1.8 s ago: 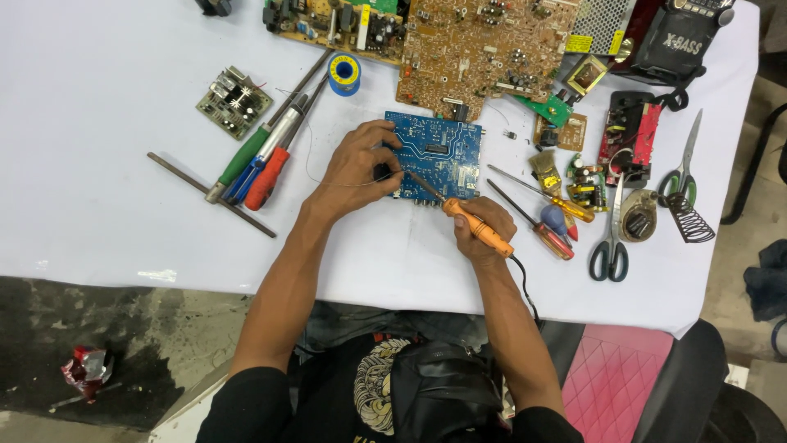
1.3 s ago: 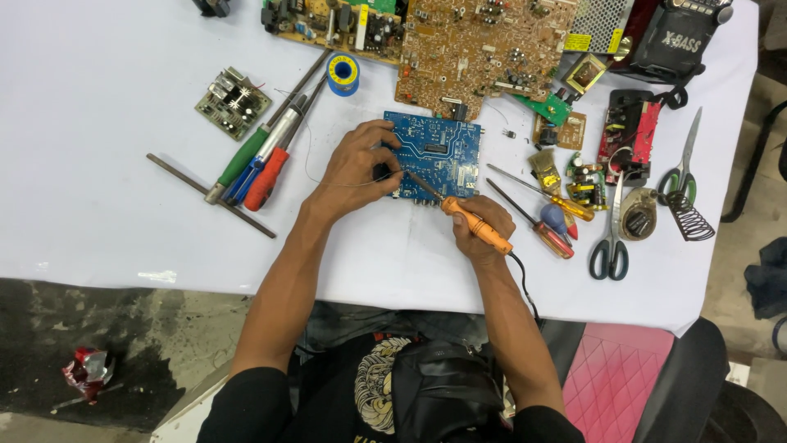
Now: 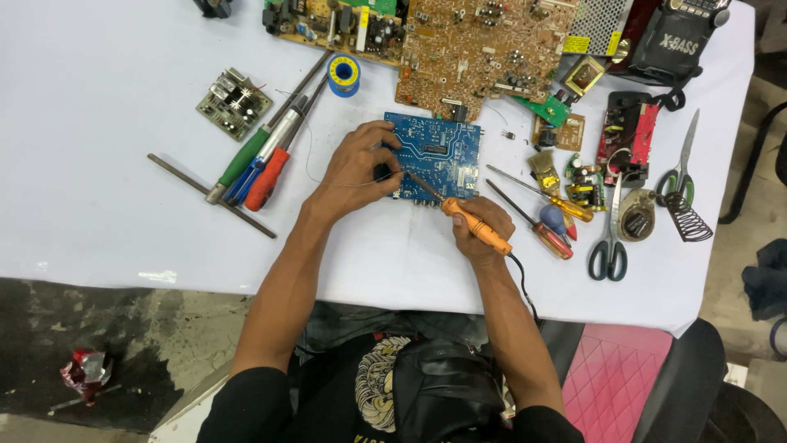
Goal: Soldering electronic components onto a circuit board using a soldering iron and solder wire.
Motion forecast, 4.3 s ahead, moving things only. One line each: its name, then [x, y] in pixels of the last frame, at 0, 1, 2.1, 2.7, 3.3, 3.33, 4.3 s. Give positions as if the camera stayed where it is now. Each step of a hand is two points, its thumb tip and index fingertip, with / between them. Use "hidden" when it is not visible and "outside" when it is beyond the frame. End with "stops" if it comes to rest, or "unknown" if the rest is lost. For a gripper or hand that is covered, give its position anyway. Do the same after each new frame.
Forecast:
orange soldering iron: [465, 217] [464, 216] [466, 215] [488, 191] [467, 173] [467, 172] [460, 176]
left hand: [401, 174]/[395, 174] [402, 174]/[395, 173] [402, 173]/[396, 172] [400, 136]/[397, 135] stops
right hand: [452, 213]/[457, 206] [452, 211]/[457, 206] [455, 209]/[461, 202] [488, 181]/[490, 175] [462, 166]/[464, 160] [463, 167]/[465, 161] [456, 170]/[461, 164]

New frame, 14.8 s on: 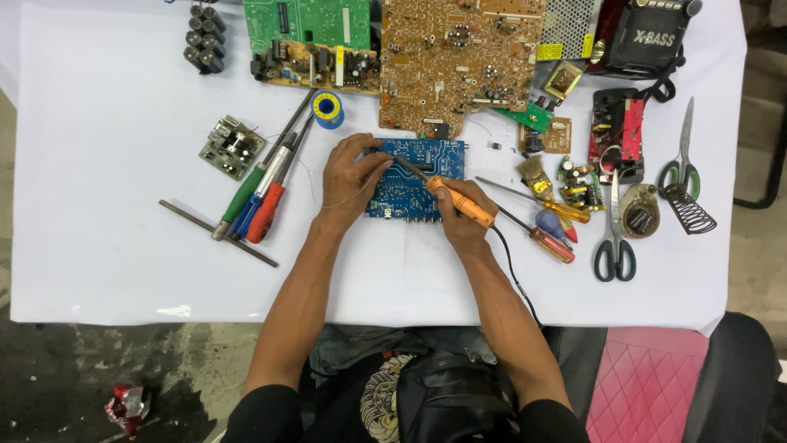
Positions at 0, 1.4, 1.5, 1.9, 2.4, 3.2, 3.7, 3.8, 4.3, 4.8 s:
orange soldering iron: [446, 192] [440, 217] [445, 212] [463, 200] [517, 182] [505, 216] [501, 218] stops
thin solder wire strand: [316, 203] [317, 221] [320, 222] [335, 208] [352, 199] [359, 203] stops
left hand: [388, 161]/[387, 160] [413, 212]/[418, 209] [414, 211]/[419, 205] [426, 197]/[430, 192] [431, 184]/[430, 181] stops
right hand: [441, 187]/[444, 181] [422, 213]/[418, 217] [426, 210]/[423, 213] [440, 197]/[444, 197] [512, 189]/[515, 163] [505, 221]/[500, 207] [501, 222]/[496, 211] stops

